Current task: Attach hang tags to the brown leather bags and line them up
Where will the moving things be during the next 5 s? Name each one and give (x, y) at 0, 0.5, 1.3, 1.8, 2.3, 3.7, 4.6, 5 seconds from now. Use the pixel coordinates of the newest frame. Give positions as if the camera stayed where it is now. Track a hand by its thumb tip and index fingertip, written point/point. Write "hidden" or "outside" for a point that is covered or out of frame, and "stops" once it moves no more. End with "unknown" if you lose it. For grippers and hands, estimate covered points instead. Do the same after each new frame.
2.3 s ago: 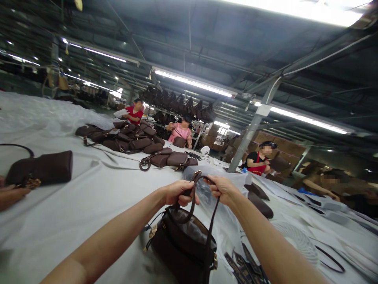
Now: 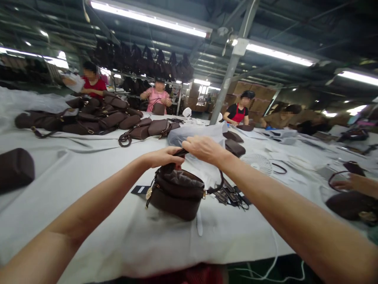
brown leather bag with strap: (176, 195) (178, 197) (179, 196) (173, 189) (177, 203) (171, 193) (175, 205) (175, 205)
white wrapping strip: hidden hidden hidden hidden (205, 162) (174, 165) (186, 166) (184, 166)
left hand: (185, 164)/(182, 162) (172, 159)/(167, 160) (164, 156)/(162, 157) (165, 158)/(162, 160) (168, 158)/(165, 160) unknown
right hand: (188, 147)/(188, 148) (225, 186)/(225, 191) (202, 180)/(200, 183) unknown

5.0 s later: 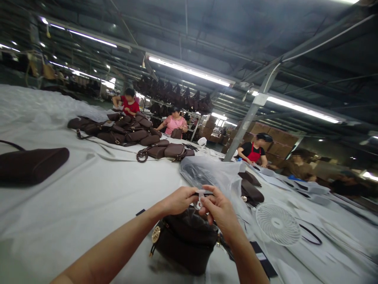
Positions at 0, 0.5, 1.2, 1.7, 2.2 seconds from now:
white wrapping strip: (201, 198) (200, 200) (199, 199) (204, 187) (205, 191)
left hand: (199, 199)/(201, 205) (198, 200)/(200, 207) (196, 201)/(198, 206) (203, 206)/(201, 202) (206, 204)/(200, 211)
right hand: (200, 195)/(201, 189) (199, 194)/(202, 196) (200, 195)/(197, 198) (207, 178)/(205, 179) (209, 181)/(209, 181)

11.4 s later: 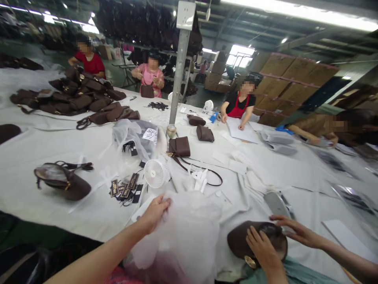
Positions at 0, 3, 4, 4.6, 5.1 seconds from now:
large translucent plastic bag: (180, 237) (215, 176) (226, 166) (220, 154) (229, 149)
left hand: (172, 203)/(173, 202) (196, 205)/(192, 195) (191, 115)/(188, 115) (185, 80)/(187, 78) (206, 32)/(212, 29)

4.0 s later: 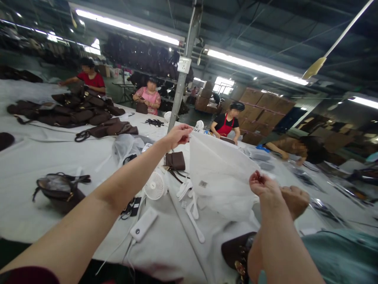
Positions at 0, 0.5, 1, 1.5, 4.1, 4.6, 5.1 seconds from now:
large translucent plastic bag: (220, 175) (215, 164) (222, 161) (220, 166) hidden hidden outside
left hand: (193, 135)/(191, 135) (191, 112)/(192, 112) (206, 92)/(210, 91) (215, 89)/(217, 90) unknown
right hand: (260, 176)/(260, 173) (263, 162)/(271, 157) (268, 165)/(273, 161) (275, 160)/(276, 159) unknown

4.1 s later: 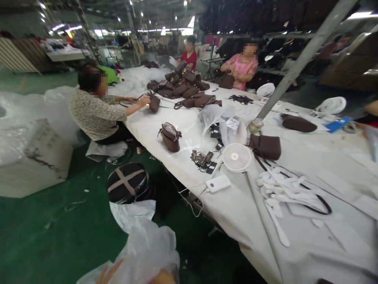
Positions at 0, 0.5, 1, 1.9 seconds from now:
large translucent plastic bag: hidden (120, 254) (135, 226) outside

